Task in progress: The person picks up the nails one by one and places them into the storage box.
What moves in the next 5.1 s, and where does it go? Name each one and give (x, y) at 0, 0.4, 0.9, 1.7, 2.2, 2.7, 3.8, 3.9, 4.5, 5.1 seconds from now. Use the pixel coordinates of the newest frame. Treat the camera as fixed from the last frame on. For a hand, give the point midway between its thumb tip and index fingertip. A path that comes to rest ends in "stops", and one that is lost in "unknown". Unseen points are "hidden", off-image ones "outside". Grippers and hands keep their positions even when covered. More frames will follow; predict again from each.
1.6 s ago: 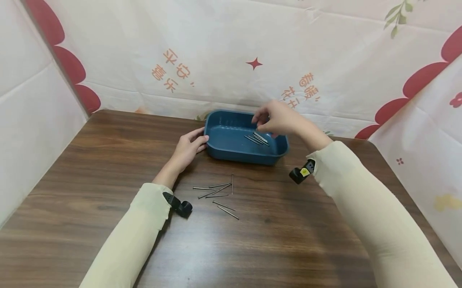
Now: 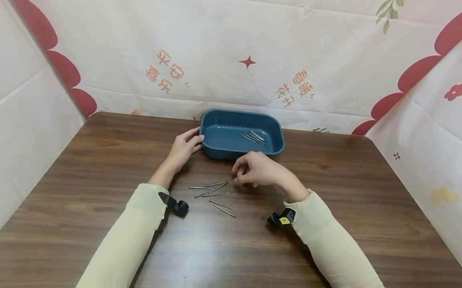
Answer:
steel nail: (229, 184) (229, 184) (231, 184) (239, 179) (239, 179) (239, 178) (249, 156) (250, 153) (249, 138) (243, 133)
right hand: (242, 178) (238, 180) (237, 178) (244, 180) (246, 181) (245, 180) (256, 157) (257, 154) (258, 138) (249, 132)

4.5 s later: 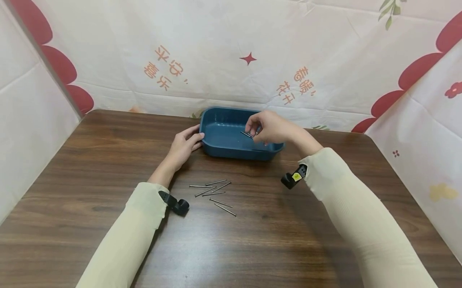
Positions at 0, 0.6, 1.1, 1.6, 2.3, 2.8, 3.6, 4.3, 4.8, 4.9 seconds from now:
steel nail: (250, 136) (243, 131) (241, 132) (239, 134) (242, 137) stops
right hand: (259, 137) (249, 130) (246, 131) (244, 134) (248, 130) (253, 134) (244, 171) (231, 192) (226, 201) (226, 200)

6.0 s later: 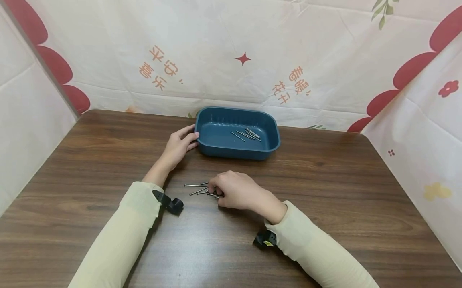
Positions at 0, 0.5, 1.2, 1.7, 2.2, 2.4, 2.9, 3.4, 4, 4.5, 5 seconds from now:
steel nail: (217, 196) (220, 194) (222, 191) (224, 187) (226, 185) (228, 183) (232, 169) (235, 150) (230, 133) stops
right hand: (224, 198) (229, 196) (228, 192) (228, 186) (231, 186) (232, 183) (238, 170) (241, 150) (236, 134) stops

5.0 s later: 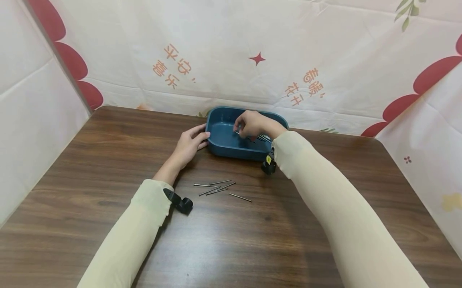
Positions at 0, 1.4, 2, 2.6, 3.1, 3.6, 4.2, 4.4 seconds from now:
right hand: (245, 134) (251, 132) (264, 142) (265, 163) (258, 174) (250, 185) (246, 195) (245, 196)

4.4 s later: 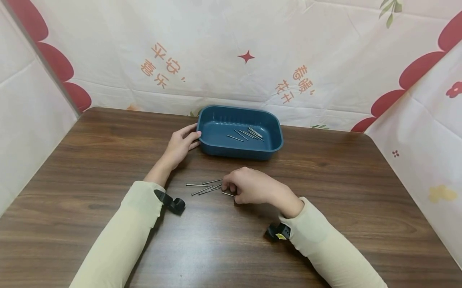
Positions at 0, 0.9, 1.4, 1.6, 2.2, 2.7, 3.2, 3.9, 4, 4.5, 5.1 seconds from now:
steel nail: (232, 195) (229, 194) (229, 191) (228, 190) (228, 188) (233, 174) (237, 145) (233, 125) (232, 125) (232, 127) (231, 131)
right hand: (238, 195) (236, 195) (235, 192) (233, 191) (232, 188) (238, 174) (242, 146) (238, 127) (237, 126) (237, 127) (237, 130)

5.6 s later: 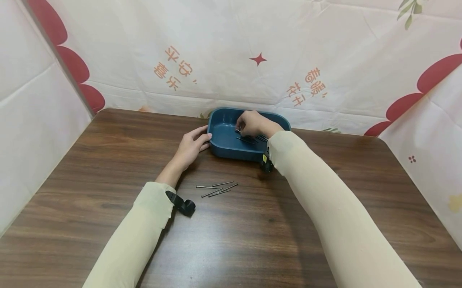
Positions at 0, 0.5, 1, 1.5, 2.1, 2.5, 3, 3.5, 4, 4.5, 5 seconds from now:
right hand: (247, 132) (256, 120) (255, 135) (248, 158) (236, 180) (233, 187) (235, 188) (240, 188) (241, 189) (242, 189) (239, 186)

